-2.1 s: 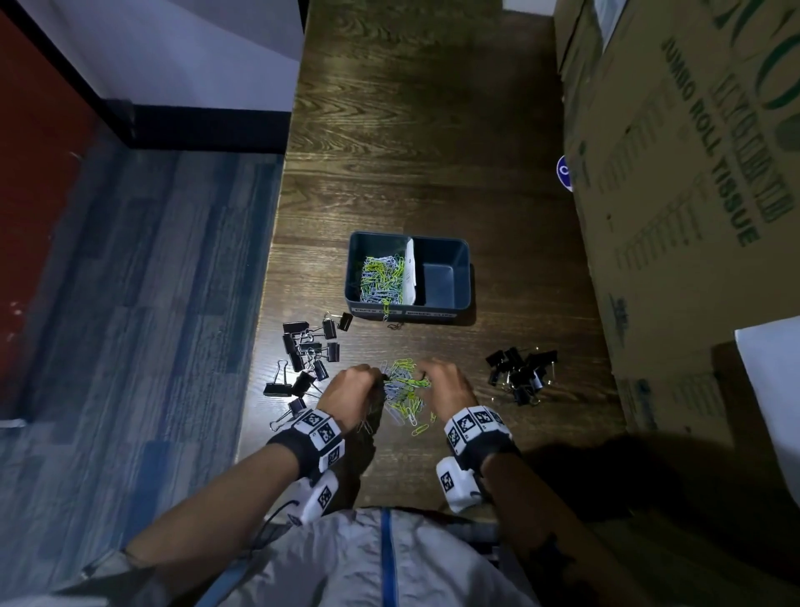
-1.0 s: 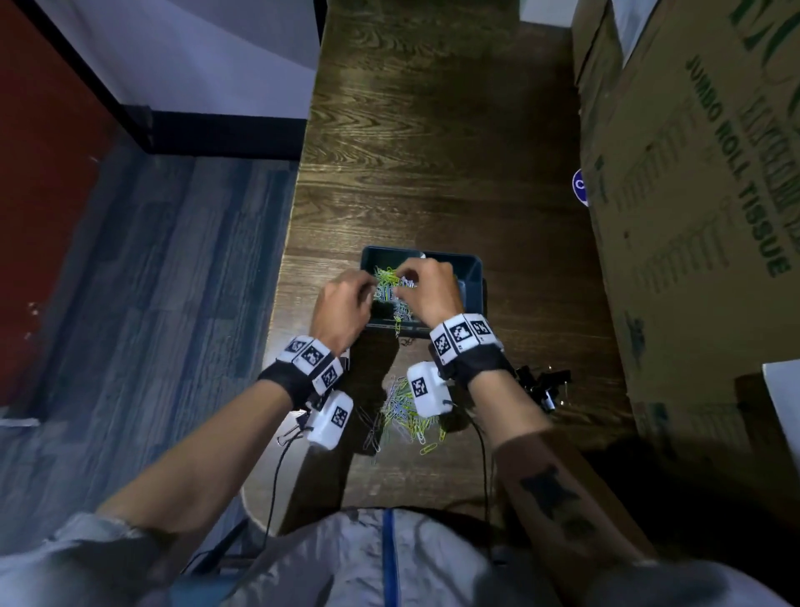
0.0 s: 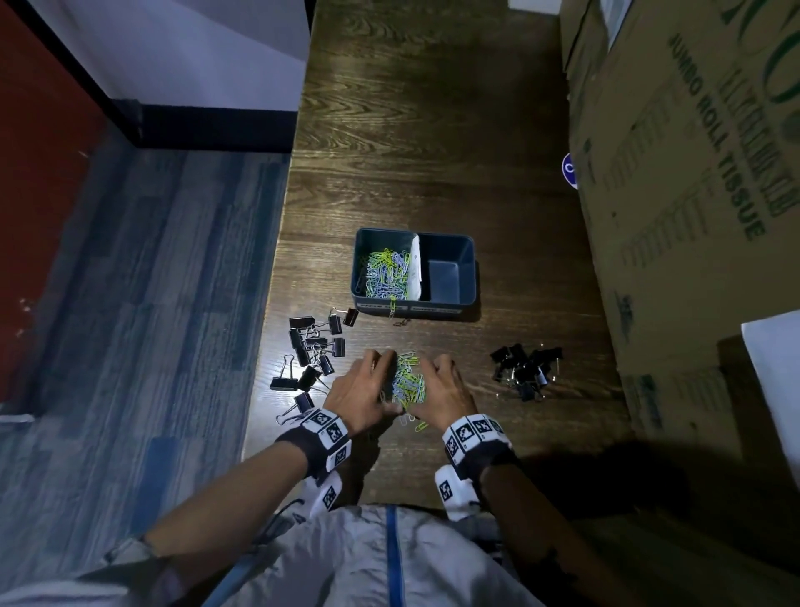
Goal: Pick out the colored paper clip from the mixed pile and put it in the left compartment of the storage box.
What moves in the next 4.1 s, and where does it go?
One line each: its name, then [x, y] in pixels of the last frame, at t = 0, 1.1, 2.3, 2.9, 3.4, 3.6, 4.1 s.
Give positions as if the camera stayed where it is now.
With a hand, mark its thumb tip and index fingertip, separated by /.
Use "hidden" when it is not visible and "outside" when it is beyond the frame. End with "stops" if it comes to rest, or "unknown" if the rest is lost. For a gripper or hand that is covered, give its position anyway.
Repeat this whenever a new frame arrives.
left hand: [401, 410]/[392, 356] [398, 259]/[392, 257] [370, 409]/[389, 385] [395, 417]/[399, 358] [378, 378]/[387, 374] [379, 337]/[389, 335] [374, 264]/[377, 245]
right hand: [409, 411]/[418, 358] [412, 315]/[414, 311] [436, 408]/[417, 376] [409, 427]/[403, 370] [429, 394]/[421, 381] [435, 386]/[426, 375] [409, 291]/[406, 280]

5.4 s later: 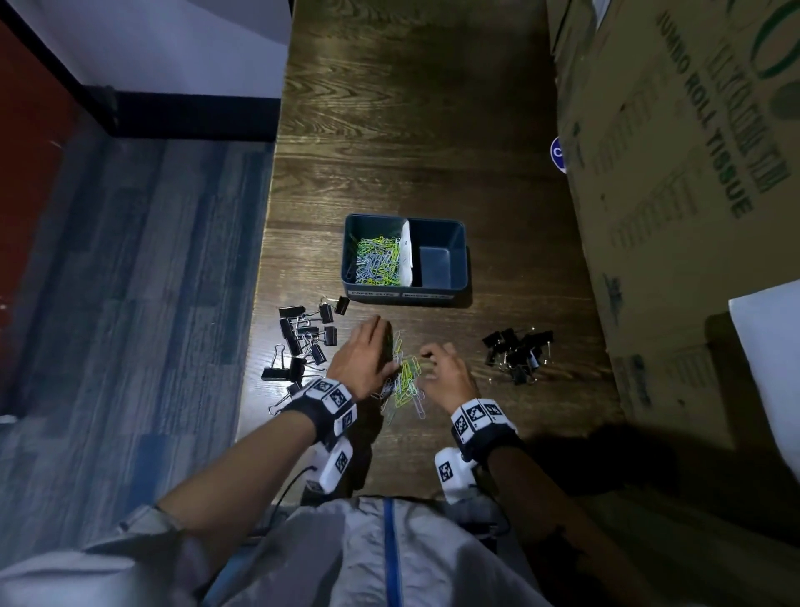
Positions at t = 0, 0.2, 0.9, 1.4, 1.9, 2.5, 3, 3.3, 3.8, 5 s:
left hand: [398, 365]/[384, 322] [412, 400]/[406, 351] [375, 412]/[382, 373] [401, 423]/[396, 359] [387, 389]/[393, 381] [382, 253]/[384, 250] [368, 340]/[375, 329] [369, 405]/[372, 363] [384, 391]/[390, 373] [385, 313]/[387, 313]
right hand: [417, 382]/[416, 357] [424, 366]/[418, 332] [423, 416]/[426, 369] [407, 422]/[409, 361] [421, 393]/[410, 382] [421, 354]/[415, 355] [384, 247]/[386, 230] [418, 361]/[406, 331] [423, 391]/[404, 374] [415, 384]/[412, 384]

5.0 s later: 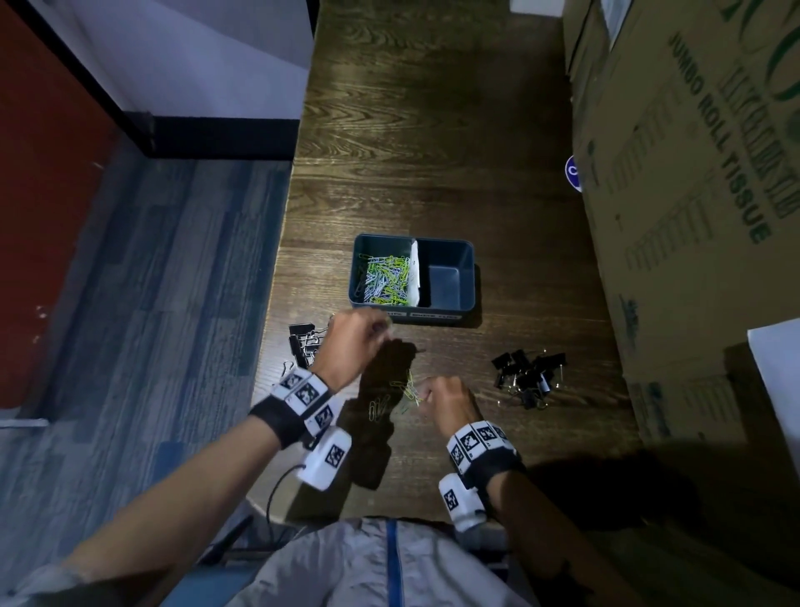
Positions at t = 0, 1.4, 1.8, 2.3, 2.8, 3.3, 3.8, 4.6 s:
colored paper clips: [406, 390] [402, 396] [409, 406] [400, 398] [388, 271] hidden hidden hidden
left hand: [390, 334]/[392, 334] [391, 406]/[389, 391] [396, 416]/[406, 380] [380, 404]/[391, 400] [388, 280]/[385, 268] [373, 395]/[369, 386] [360, 431]/[367, 420] [393, 417]/[390, 411]
right hand: [421, 405]/[418, 405] [421, 412]/[413, 402] [405, 418]/[412, 387] [417, 402]/[410, 403] [418, 388]/[414, 389] [419, 337]/[411, 333] [429, 418]/[426, 412] [406, 424]/[404, 405]

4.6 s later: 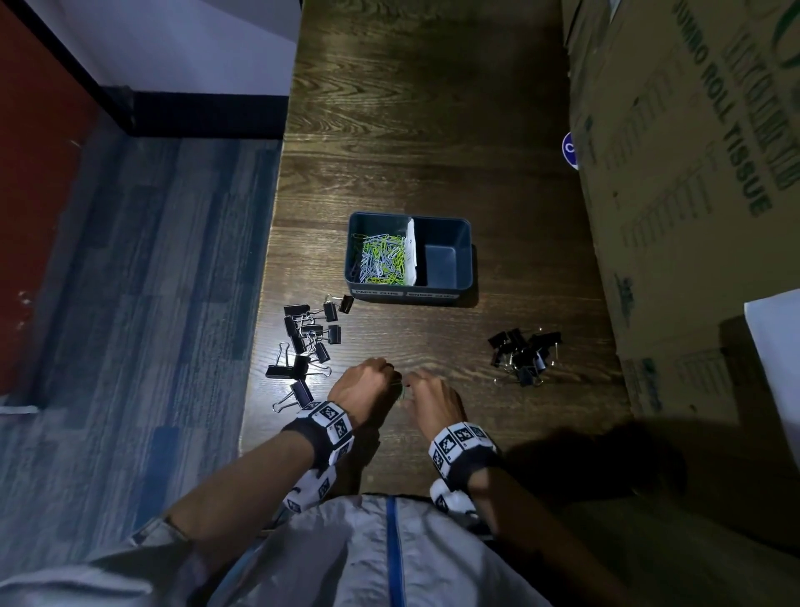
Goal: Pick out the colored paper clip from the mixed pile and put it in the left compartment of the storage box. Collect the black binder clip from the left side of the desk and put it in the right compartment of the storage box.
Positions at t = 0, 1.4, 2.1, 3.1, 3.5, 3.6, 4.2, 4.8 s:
bunch of black binder clips: [308, 338] [308, 338] [308, 338] [318, 328] [323, 325] [325, 316] [349, 345] [339, 362]
bunch of black binder clips: [525, 354] [525, 354] [525, 354] [525, 354] [525, 354] [525, 354] [470, 341] [433, 362]
left hand: [391, 396]/[388, 390] [372, 281]/[372, 276] [364, 405]/[366, 404] [360, 262]/[367, 265] [329, 308]/[317, 292] [333, 317]/[312, 287] [388, 364]/[381, 325] [328, 408]/[312, 343]
right hand: [404, 403]/[401, 385] [407, 294]/[403, 290] [415, 404]/[415, 397] [415, 348]/[405, 342] [421, 252]/[421, 244] [459, 274]/[464, 261] [436, 361]/[453, 333] [425, 370]/[464, 332]

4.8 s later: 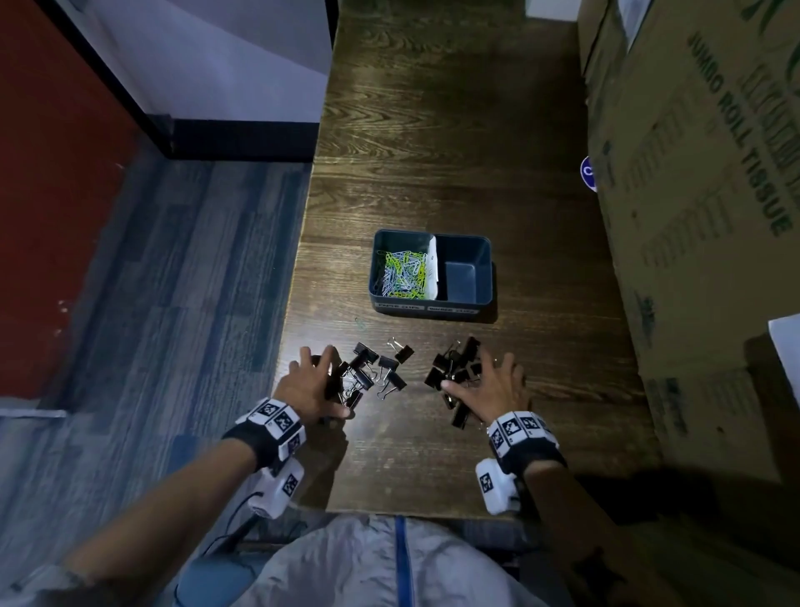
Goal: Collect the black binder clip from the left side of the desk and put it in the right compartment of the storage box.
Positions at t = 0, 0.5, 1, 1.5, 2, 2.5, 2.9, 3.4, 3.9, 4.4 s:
bunch of black binder clips: [360, 373] [391, 371] [399, 380] [394, 387] [410, 375] [419, 359] [418, 352] [450, 265] [459, 283] [459, 283]
bunch of black binder clips: [455, 372] [440, 374] [421, 383] [442, 388] [437, 384] [447, 367] [467, 360] [488, 339] [470, 273] [468, 285]
left hand: [349, 418]/[335, 353] [392, 383]/[374, 345] [403, 395]/[404, 347] [367, 430]/[364, 392] [400, 408]/[413, 329] [414, 385]/[425, 342] [416, 367]/[428, 353] [446, 275]/[452, 260] [387, 328]/[394, 321] [407, 387]/[399, 343]
right hand: [444, 383]/[483, 347] [429, 386]/[457, 349] [415, 392]/[411, 342] [452, 436]/[459, 366] [437, 417]/[437, 345] [444, 392]/[445, 345] [456, 369]/[458, 361] [477, 348]/[475, 339] [459, 273]/[465, 256] [442, 376]/[443, 333]

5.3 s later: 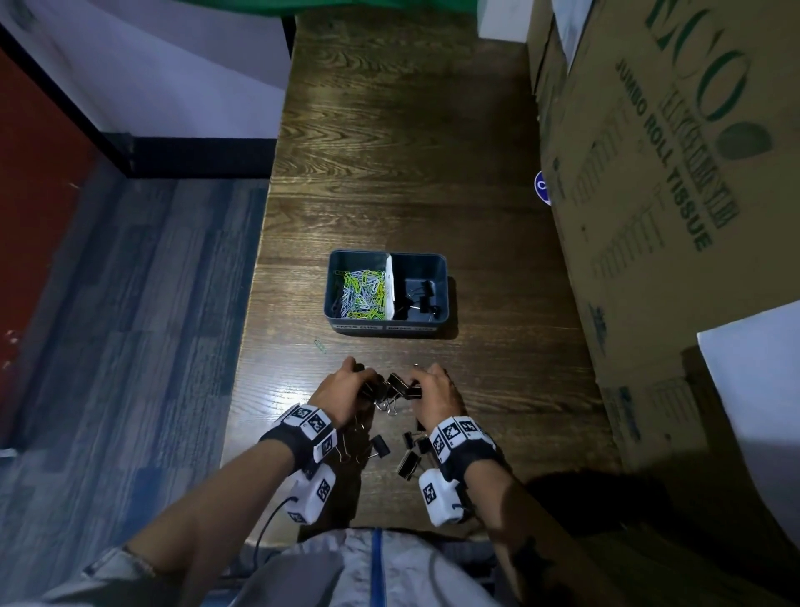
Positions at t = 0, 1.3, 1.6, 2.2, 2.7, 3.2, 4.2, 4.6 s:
handful of black binder clips: hidden [346, 405] [360, 404] [382, 394] [410, 317] [417, 306] stops
handful of black binder clips: hidden [442, 409] [429, 412] [414, 399] [443, 388] [436, 291] [421, 293] [421, 293]
small cluster of black binder clips: hidden [397, 453] [397, 453] [397, 453] [397, 453] [397, 453] [392, 406] [392, 407]
left hand: [367, 407]/[379, 378] [334, 439]/[332, 393] [350, 437]/[361, 385] [380, 416]/[380, 387] [413, 329]/[408, 317] [385, 338]/[389, 334] [374, 423]/[383, 381] [373, 423]/[364, 395]
right hand: [417, 401]/[403, 383] [448, 437]/[451, 386] [441, 453]/[434, 398] [420, 416]/[416, 396] [442, 399]/[443, 393] [434, 306]/[440, 290] [398, 439]/[411, 398] [407, 431]/[416, 405]

